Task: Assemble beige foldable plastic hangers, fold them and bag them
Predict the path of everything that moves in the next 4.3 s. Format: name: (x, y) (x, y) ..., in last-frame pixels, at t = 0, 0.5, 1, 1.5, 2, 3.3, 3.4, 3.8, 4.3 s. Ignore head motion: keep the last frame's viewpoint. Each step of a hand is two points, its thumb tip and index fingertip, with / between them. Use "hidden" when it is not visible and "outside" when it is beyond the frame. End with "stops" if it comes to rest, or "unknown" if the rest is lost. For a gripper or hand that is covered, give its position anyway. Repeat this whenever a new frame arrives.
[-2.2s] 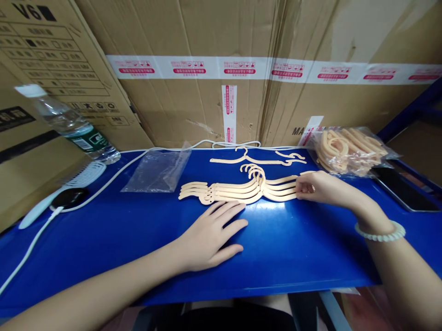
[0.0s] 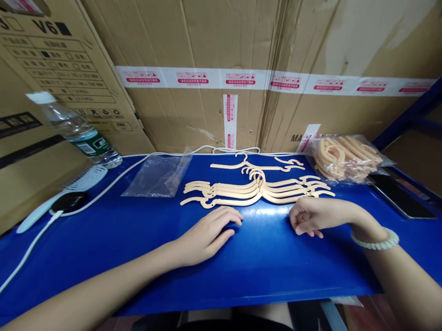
small beige hanger end piece: (289, 162) (289, 162) (289, 162) (289, 162) (290, 164) (248, 193) (234, 200) (210, 221) (190, 202)
left hand: (234, 230)/(241, 231) (234, 231)/(241, 233) (235, 234)/(241, 237) (234, 230)/(240, 237) (234, 233)/(240, 238) (237, 236)/(243, 219) (238, 232)/(239, 205) (228, 212)/(223, 215) (215, 198)/(209, 197)
right hand: (297, 235)/(301, 234) (293, 231)/(300, 231) (301, 170)/(295, 167) (305, 172)/(295, 163) (294, 169)/(294, 165) (268, 181)/(265, 175) (261, 190)/(260, 187) (249, 196)/(250, 202) (264, 166)/(264, 167)

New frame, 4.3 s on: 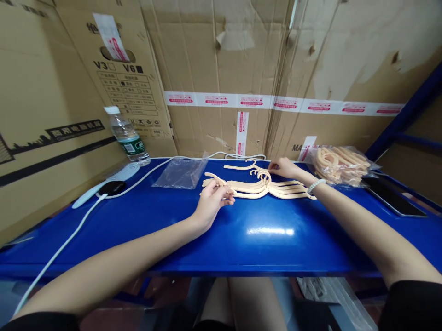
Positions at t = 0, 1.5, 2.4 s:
beige foldable plastic hanger: (255, 166) (264, 183) (277, 162)
small beige hanger end piece: (218, 180) (213, 179) (212, 173)
left hand: (232, 185)/(226, 186) (227, 185)/(222, 188) (241, 200)/(244, 197)
right hand: (268, 170)/(269, 171) (287, 187)/(283, 184) (292, 185)/(290, 180)

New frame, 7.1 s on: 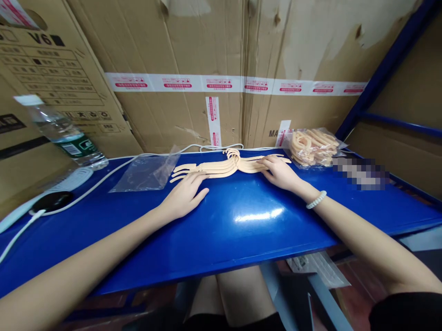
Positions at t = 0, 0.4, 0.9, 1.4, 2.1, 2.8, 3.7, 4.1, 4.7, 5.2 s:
beige foldable plastic hanger: (235, 167) (237, 167) (237, 168) (237, 167) (238, 167) (236, 167) (238, 162) (246, 144) (230, 163) (222, 158)
left hand: (208, 188)/(210, 178) (206, 187)/(208, 179) (205, 186)/(204, 180) (204, 186)/(205, 181) (204, 186)/(205, 180) (211, 193)/(216, 188) (212, 194)/(219, 191) (208, 182)/(209, 176) (210, 187)/(217, 180) (206, 177)/(208, 171)
right hand: (263, 170)/(256, 165) (261, 173)/(255, 172) (261, 173)/(256, 171) (262, 173)/(256, 171) (262, 173)/(256, 170) (262, 171)/(256, 170) (264, 173)/(267, 173) (271, 163)/(276, 161) (260, 179)/(260, 174) (266, 163)/(264, 164)

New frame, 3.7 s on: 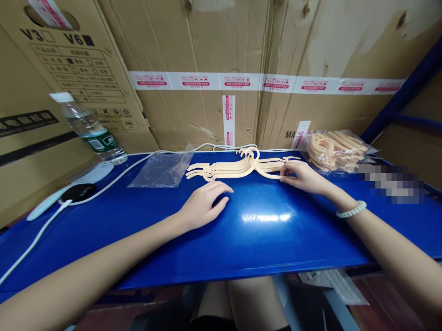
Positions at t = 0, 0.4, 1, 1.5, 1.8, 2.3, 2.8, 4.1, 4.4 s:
beige foldable plastic hanger: (254, 165) (267, 148) (249, 167) (241, 160) (239, 157) (243, 156) (247, 198) (248, 193) (247, 198)
left hand: (226, 197)/(233, 194) (222, 184)/(223, 177) (224, 189)/(231, 182) (220, 179)/(222, 173) (219, 177)/(220, 168) (220, 177)/(222, 169) (227, 181)/(216, 167) (238, 200)/(243, 184) (237, 211)/(248, 187)
right hand: (280, 178)/(282, 178) (289, 168)/(295, 166) (276, 184)/(276, 179) (283, 168)/(281, 168) (282, 169)/(276, 166) (279, 167)/(277, 160) (277, 170)/(284, 167) (260, 203)/(249, 196) (258, 203)/(259, 201)

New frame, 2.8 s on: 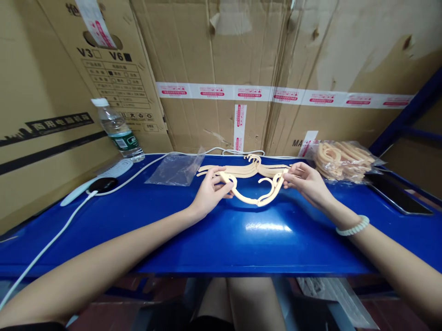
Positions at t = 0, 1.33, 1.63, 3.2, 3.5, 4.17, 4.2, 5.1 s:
left hand: (236, 183)/(226, 170) (246, 202)/(250, 187) (244, 212)/(256, 190) (246, 215)/(251, 191) (246, 214)/(251, 190) (249, 218)/(244, 202) (249, 218)/(244, 202) (248, 220)/(240, 202)
right hand: (283, 176)/(290, 174) (266, 205)/(256, 199) (264, 205)/(265, 204) outside (292, 278)/(267, 296) (264, 212)/(260, 208) (264, 212)/(260, 208) (268, 215)/(258, 207)

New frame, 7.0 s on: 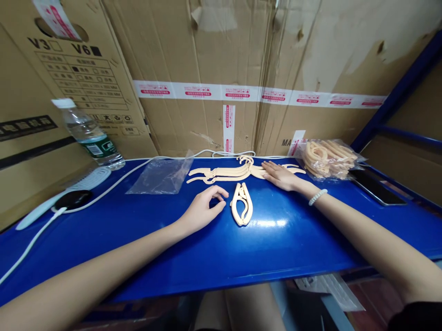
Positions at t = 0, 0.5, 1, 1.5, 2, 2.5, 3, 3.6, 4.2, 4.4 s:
beige foldable plastic hanger: (250, 173) (252, 173) (256, 175) (258, 170) (264, 160) (252, 168) (250, 169) (251, 178) (250, 215) (248, 215)
left hand: (223, 201)/(227, 198) (225, 200)/(217, 206) (225, 197)/(219, 198) (224, 194)/(215, 198) (222, 184)/(212, 170) (225, 189)/(225, 178) (224, 187)/(225, 181) (223, 182)/(221, 176) (237, 194)/(229, 183) (236, 193)/(228, 196)
right hand: (263, 175)/(260, 165) (282, 176)/(278, 168) (286, 183)/(287, 184) (290, 181)/(295, 182) (294, 178)/(294, 171) (286, 189)/(280, 182) (299, 180)/(284, 173) (286, 179)/(283, 171) (265, 206)/(269, 204) (264, 208)/(254, 204)

